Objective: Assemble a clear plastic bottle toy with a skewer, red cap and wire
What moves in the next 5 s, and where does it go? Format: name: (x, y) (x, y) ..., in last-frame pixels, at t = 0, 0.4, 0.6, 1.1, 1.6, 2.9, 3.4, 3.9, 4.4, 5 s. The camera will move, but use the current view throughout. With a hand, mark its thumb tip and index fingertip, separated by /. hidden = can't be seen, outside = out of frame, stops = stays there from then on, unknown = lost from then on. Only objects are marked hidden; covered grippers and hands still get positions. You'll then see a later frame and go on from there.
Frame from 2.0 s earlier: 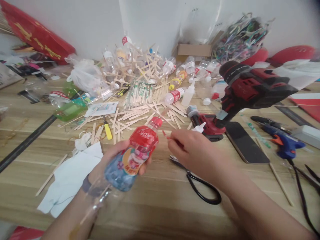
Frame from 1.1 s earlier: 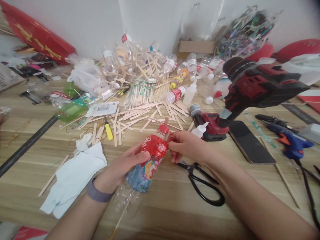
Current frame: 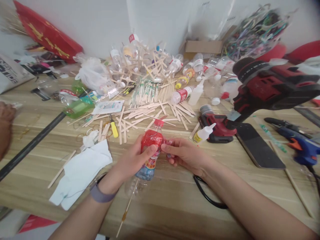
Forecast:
clear plastic bottle with red cap and skewer: (146, 161) (147, 165) (146, 166) (147, 162) (149, 165) (150, 160) (146, 168) (151, 180) (133, 170) (127, 159)
red upper bottle label: (153, 141) (154, 143) (155, 142) (155, 141) (158, 145) (163, 141) (161, 145) (177, 152) (163, 163) (165, 180)
blue lower bottle label: (146, 167) (146, 169) (145, 170) (147, 167) (150, 173) (148, 160) (146, 166) (152, 179) (136, 163) (128, 154)
small torn label strip: (170, 155) (174, 164) (173, 168) (181, 168) (185, 170) (175, 166) (180, 171) (188, 178) (181, 186) (191, 176)
left hand: (156, 145)/(154, 136) (160, 145)/(162, 143) (159, 144)/(163, 144) (149, 139)/(156, 136) (157, 146)/(156, 136) (150, 139)/(156, 144) (153, 137)/(158, 148) (156, 142)/(169, 161) (141, 129)/(153, 135) (130, 128)/(143, 130)
right hand: (158, 147)/(162, 152) (160, 149)/(166, 158) (160, 148)/(166, 159) (158, 150)/(163, 159) (160, 155)/(165, 163) (165, 141)/(174, 155) (167, 148)/(178, 163) (179, 142)/(183, 162) (166, 154)/(176, 171) (155, 170)/(163, 172)

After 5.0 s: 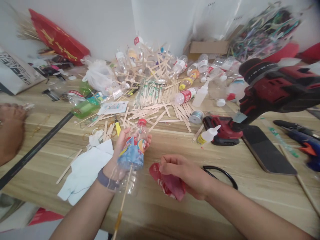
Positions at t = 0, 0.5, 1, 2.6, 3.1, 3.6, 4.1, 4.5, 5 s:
clear plastic bottle with red cap and skewer: (130, 159) (130, 163) (135, 169) (150, 166) stops
red upper bottle label: (169, 181) (180, 155) (189, 145) (194, 165) (168, 146) (167, 145) (168, 145) stops
blue lower bottle label: (132, 154) (131, 159) (137, 163) hidden (155, 167) (155, 167) hidden hidden hidden
black scissors: (215, 179) (215, 179) (215, 179) (215, 179) (215, 179) (206, 181) (221, 203) (203, 188) (200, 186)
small torn label strip: (194, 178) (203, 170) (215, 157) (218, 174) (226, 178) (236, 183) (247, 189) stops
left hand: (134, 128)/(147, 131) (132, 124)/(148, 130) (139, 130)/(155, 136) (171, 164)/(176, 168) (163, 149)/(164, 148) (159, 147)/(162, 139) (159, 147)/(161, 134) (161, 150)/(162, 134) (162, 151)/(163, 135)
right hand: (158, 171)/(167, 173) (177, 146)/(191, 151) (202, 134)/(212, 143) (215, 144)/(218, 153) (207, 155)/(216, 167) (215, 184)/(204, 163) (205, 205)/(192, 178) (189, 186)/(182, 185) (181, 181)/(182, 190)

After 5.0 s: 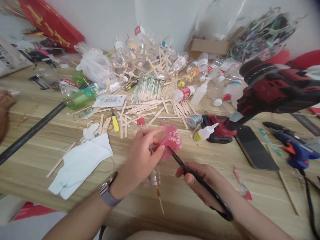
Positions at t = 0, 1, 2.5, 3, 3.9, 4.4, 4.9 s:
clear plastic bottle with red cap and skewer: (149, 159) (149, 159) (143, 156) (148, 158) (147, 156) (145, 145) (147, 151)
red upper bottle label: (170, 141) (173, 153) (258, 174) stops
blue lower bottle label: hidden hidden (143, 155) (149, 157) (147, 156) (145, 146) (147, 151)
black scissors: (198, 180) (209, 173) (209, 173) (209, 173) (209, 173) (195, 177) (202, 178)
left hand: (161, 146)/(162, 130) (164, 150)/(170, 143) (149, 132)/(155, 133) (152, 130)/(159, 132) (156, 135)/(158, 130) (147, 124)/(147, 124) (151, 134)/(153, 126)
right hand: (180, 175)/(179, 183) (174, 149)/(175, 151) (163, 154)/(157, 140) (164, 150)/(156, 143) (168, 154)/(161, 160) (207, 179)/(194, 165) (188, 184)/(185, 164)

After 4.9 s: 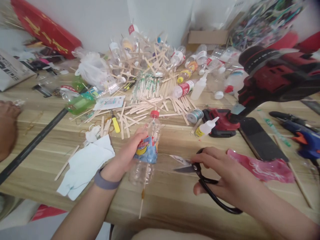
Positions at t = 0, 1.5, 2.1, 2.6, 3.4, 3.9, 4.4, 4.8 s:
clear plastic bottle with red cap and skewer: (147, 150) (149, 166) (147, 164) (149, 165) (148, 158) (152, 165) (144, 161) (150, 162)
blue lower bottle label: (147, 150) (149, 170) (148, 166) (149, 167) (148, 159) (153, 165) (148, 160) (151, 163)
black scissors: (204, 175) (192, 167) (194, 162) (192, 164) (196, 177) (186, 176) stops
left hand: (150, 133)/(153, 125) (163, 150)/(165, 137) (160, 145)/(161, 133) (161, 147)/(162, 136) (158, 139)/(158, 129) (167, 154)/(167, 135) (158, 145)/(161, 147) (158, 139)/(163, 148)
right hand: (191, 181)/(187, 161) (183, 172)/(181, 162) (191, 160)/(188, 153) (189, 160)/(185, 156) (199, 174)/(185, 171) (171, 160)/(164, 161) (176, 166)/(165, 172) (179, 161)/(176, 169)

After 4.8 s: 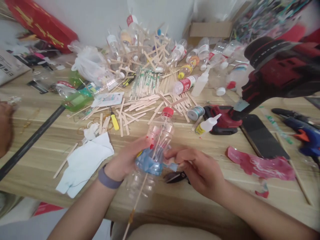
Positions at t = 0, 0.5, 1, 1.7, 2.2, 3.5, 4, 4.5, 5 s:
clear plastic bottle with red cap and skewer: (150, 160) (149, 149) (160, 146) (157, 149) (153, 147) (146, 140) (147, 140) (148, 141) (149, 148)
red upper bottle label: (262, 165) (262, 165) (262, 165) (262, 165) (262, 165) (262, 165) (249, 160) (297, 141) (310, 121)
blue lower bottle label: (151, 162) (156, 153) (163, 160) (167, 162) (168, 162) hidden (275, 162) outside (279, 112)
left hand: (158, 137)/(162, 146) (159, 139)/(161, 139) (163, 141)/(168, 137) (164, 141)/(165, 142) (159, 135)/(161, 143) (137, 121)/(154, 130) (140, 126)/(156, 132) (144, 129)/(156, 134) (154, 133)/(161, 146)
right hand: (179, 160)/(176, 168) (179, 155)/(176, 159) (165, 146)/(171, 159) (166, 153)/(180, 164) (172, 160)/(181, 175) unknown

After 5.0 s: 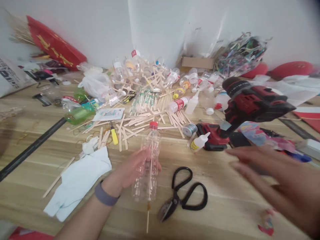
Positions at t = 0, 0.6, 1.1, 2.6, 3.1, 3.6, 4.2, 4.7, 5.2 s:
clear plastic bottle with red cap and skewer: (148, 163) (145, 172) (143, 179) (130, 171) (135, 168) (137, 169) (138, 167) (136, 166) (134, 165)
left hand: (153, 149)/(158, 161) (148, 155)/(162, 156) (146, 156)/(163, 162) (130, 148)/(148, 145) (134, 148)/(148, 144) (142, 166)/(150, 145) (146, 156)/(147, 138) unknown

